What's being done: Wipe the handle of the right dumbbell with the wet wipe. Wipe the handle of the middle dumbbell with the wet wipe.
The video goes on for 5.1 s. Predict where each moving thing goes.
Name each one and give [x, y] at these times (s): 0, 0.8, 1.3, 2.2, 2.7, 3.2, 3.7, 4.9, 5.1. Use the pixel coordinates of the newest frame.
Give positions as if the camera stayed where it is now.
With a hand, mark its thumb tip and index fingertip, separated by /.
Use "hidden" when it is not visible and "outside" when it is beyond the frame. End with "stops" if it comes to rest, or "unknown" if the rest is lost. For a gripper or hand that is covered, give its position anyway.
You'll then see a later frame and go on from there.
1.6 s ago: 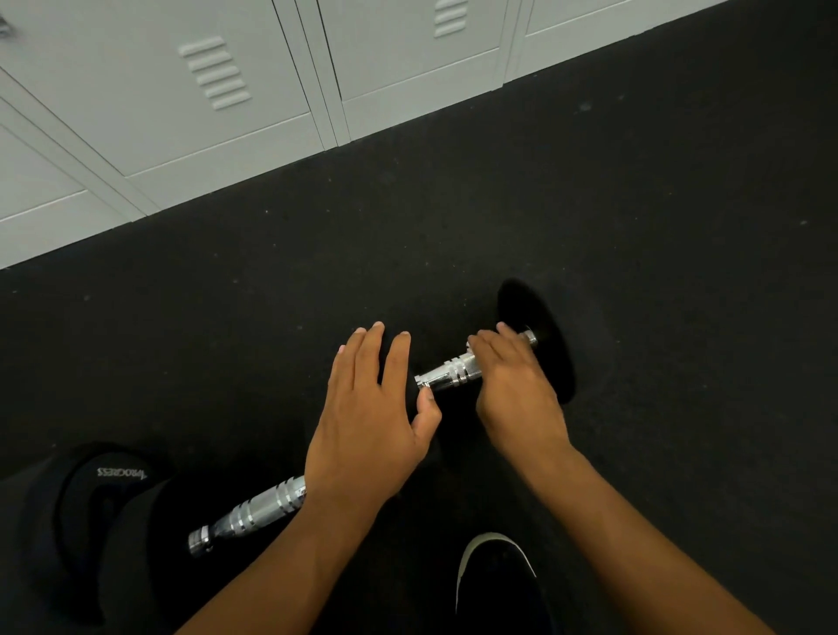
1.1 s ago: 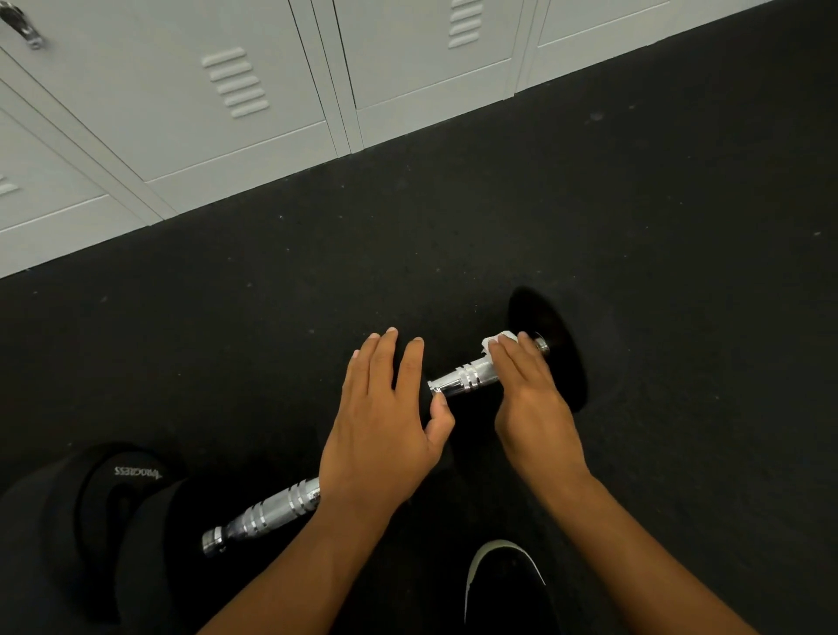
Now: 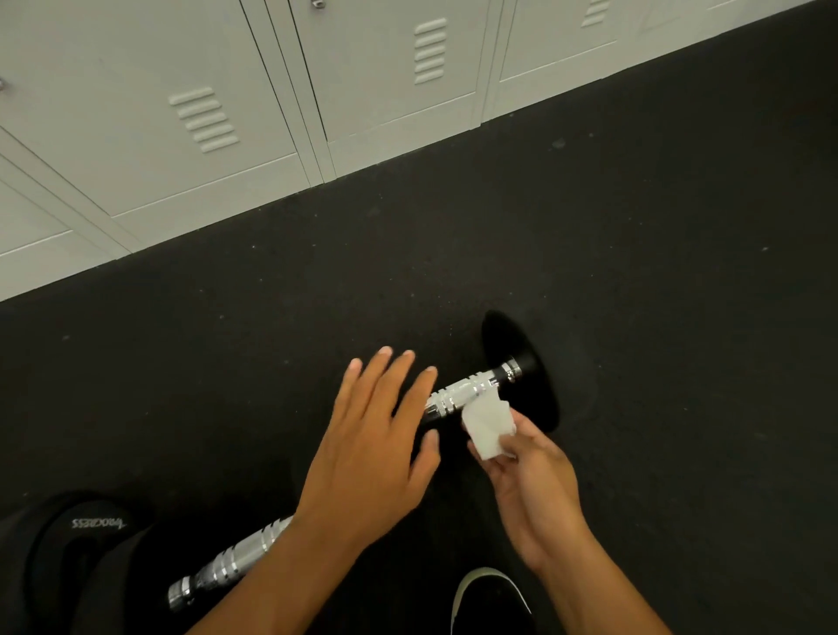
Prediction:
white wet wipe: [487, 424] hidden hidden [472, 372] [497, 414] [494, 423] [490, 413] [365, 509] [345, 547]
left hand: [438, 430]/[427, 369] [466, 408]/[456, 387] [457, 417]/[444, 392] [476, 401]/[471, 369] [503, 493]/[515, 446] [486, 440]/[492, 440] [442, 460]/[434, 402] [368, 504]/[365, 479] [344, 539]/[347, 509]
right hand: [500, 440]/[492, 405] [544, 364]/[528, 333] [541, 378]/[525, 343] [545, 397]/[529, 358] [502, 436]/[487, 430] [506, 429]/[482, 429] [498, 409]/[493, 396] [362, 513]/[325, 496] [348, 548]/[310, 532]

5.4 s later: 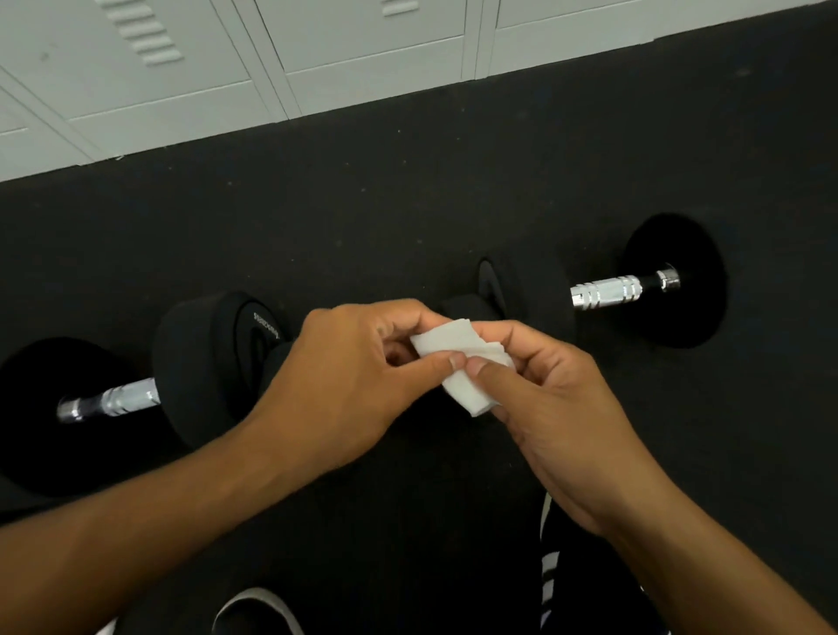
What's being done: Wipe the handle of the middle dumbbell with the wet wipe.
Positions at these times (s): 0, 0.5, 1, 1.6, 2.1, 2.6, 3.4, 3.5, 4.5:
white wet wipe: [462, 361] [378, 424] [378, 391] [328, 382] [340, 388] [364, 379] [389, 388] [385, 374] [371, 386]
left hand: [459, 360]/[467, 336] [350, 441]/[359, 415] [287, 454]/[273, 406] [314, 460]/[274, 386] [314, 458]/[273, 385] [314, 457]/[272, 384] [316, 457]/[273, 387] [315, 456]/[272, 386] [367, 400]/[352, 386]
right hand: [468, 362]/[443, 338] [378, 464]/[362, 421] [398, 406]/[370, 367] [353, 425]/[331, 372] [367, 405]/[347, 356] [385, 387]/[376, 350] [419, 421]/[399, 364] [415, 396]/[399, 349] [463, 344]/[440, 318]

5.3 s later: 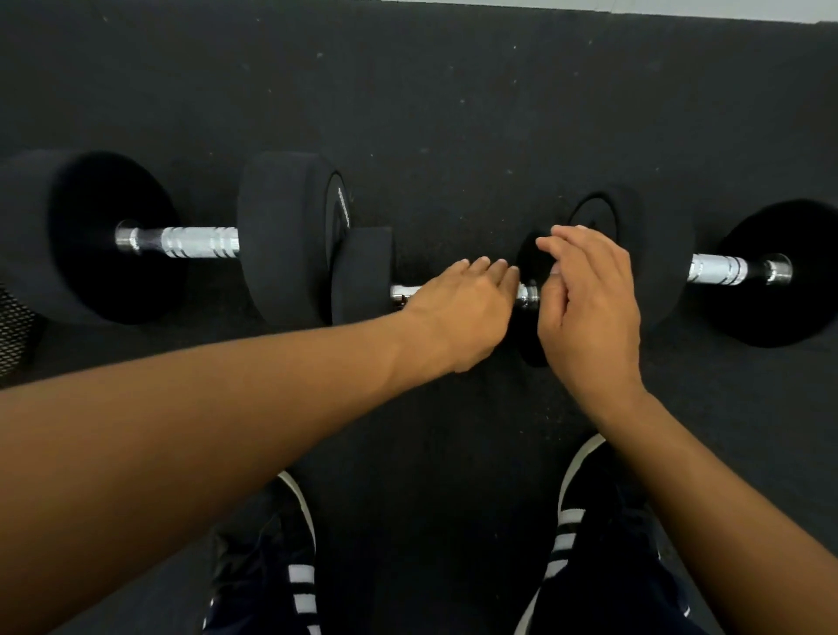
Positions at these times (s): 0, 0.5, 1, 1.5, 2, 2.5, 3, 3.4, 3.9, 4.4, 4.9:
white wet wipe: hidden hidden hidden hidden [527, 290] [522, 283] hidden hidden hidden [454, 286] [413, 300]
left hand: [489, 307]/[515, 253] [491, 308]/[510, 248] [502, 303]/[509, 255] [498, 310]/[501, 258] [513, 326]/[530, 270] [513, 332]/[530, 281] [432, 286]/[425, 286] [527, 290]/[527, 285] [511, 291]/[498, 304] [440, 286]/[448, 280] [424, 302]/[416, 260]
right hand: [565, 269]/[553, 236] [565, 268]/[556, 237] [565, 269]/[553, 239] [566, 269]/[555, 238] [567, 270]/[555, 240] [567, 272]/[556, 241] [569, 272]/[556, 240] [564, 272]/[553, 241] [544, 289]/[538, 246] [451, 290]/[455, 260] [426, 301]/[413, 288]

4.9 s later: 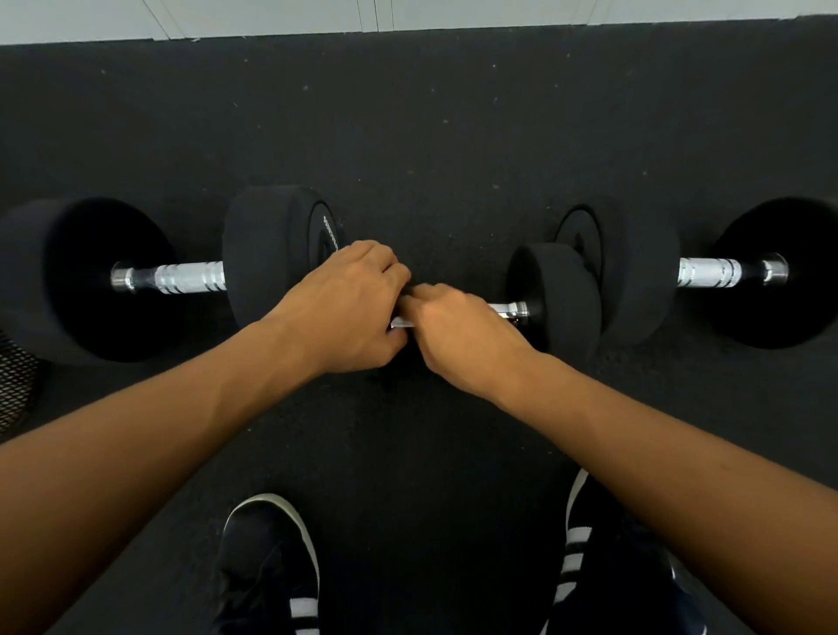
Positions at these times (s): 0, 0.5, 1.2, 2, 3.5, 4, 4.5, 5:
white wet wipe: [402, 322] [414, 297] [428, 328] [445, 367] [419, 347] [439, 349] [450, 346] [470, 346]
left hand: [412, 324]/[403, 282] [413, 348]/[408, 262] [410, 353]/[410, 256] [404, 357]/[415, 265] [406, 362]/[414, 283] stops
right hand: [414, 323]/[401, 310] [422, 320]/[422, 298] [462, 335]/[466, 299] [461, 360]/[444, 326] [423, 346]/[411, 325] [442, 356]/[439, 333] [451, 354]/[449, 331] [470, 355]/[469, 338]

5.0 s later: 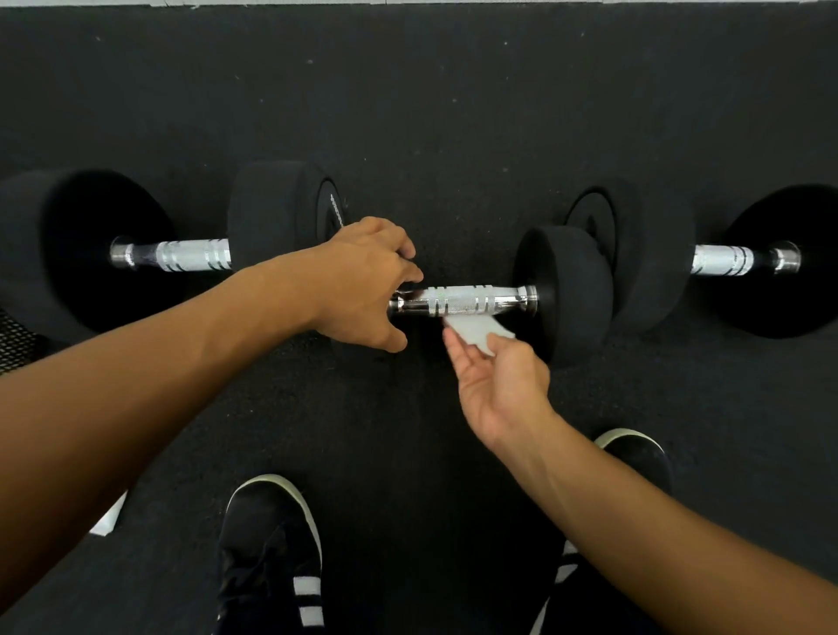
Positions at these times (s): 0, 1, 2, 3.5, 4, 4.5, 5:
white wet wipe: [478, 330] [487, 302] [458, 276] [480, 280] hidden hidden hidden
left hand: [411, 341]/[425, 266] [411, 330]/[435, 243] [414, 319]/[426, 254] [467, 328]/[487, 279] [478, 304]/[475, 292] [467, 314]/[463, 258] [478, 301]/[487, 252]
right hand: [478, 339]/[477, 322] [502, 316]/[498, 278] [481, 325]/[463, 278] [535, 279]/[512, 273] [560, 280]/[526, 270] [548, 276]/[523, 275] [549, 271]/[523, 271]

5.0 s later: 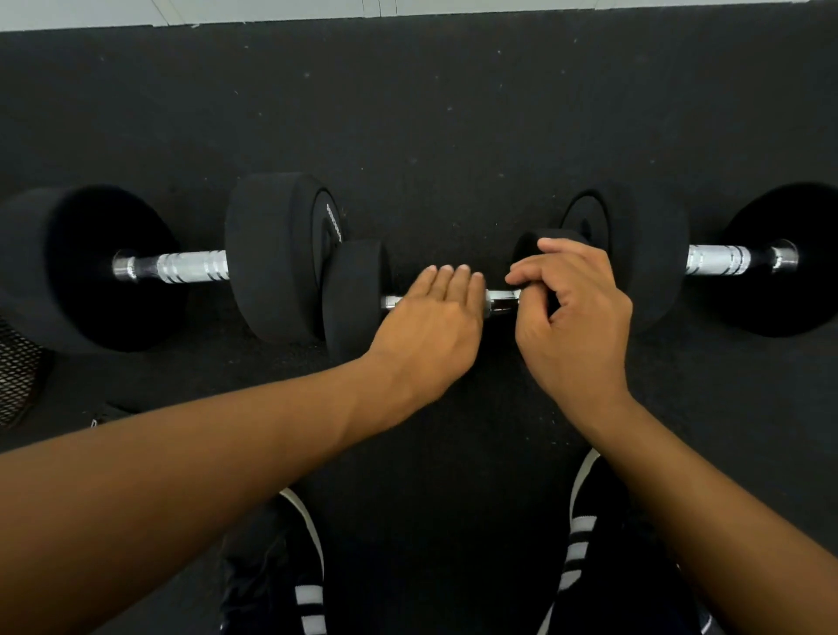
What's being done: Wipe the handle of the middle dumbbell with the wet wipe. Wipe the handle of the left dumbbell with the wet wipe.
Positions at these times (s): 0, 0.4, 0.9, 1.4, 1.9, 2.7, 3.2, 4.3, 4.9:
white wet wipe: hidden [446, 308] [382, 347] [377, 339] [249, 319] [116, 209] [152, 255] [136, 251] hidden
left hand: [474, 307]/[482, 258] [442, 371]/[463, 313] [354, 327]/[379, 317] [371, 343]/[369, 324] [242, 337]/[237, 319] [26, 270]/outside [61, 282]/[21, 226] [52, 281]/[14, 224] [55, 282]/[12, 223]
right hand: [543, 276]/[518, 276] [543, 278]/[518, 277] [439, 312]/[402, 300] [391, 344]/[370, 322] [262, 308]/[241, 307] [110, 223]/[119, 180] [150, 319]/[148, 267] [138, 293]/[124, 231] [154, 277]/[161, 225]

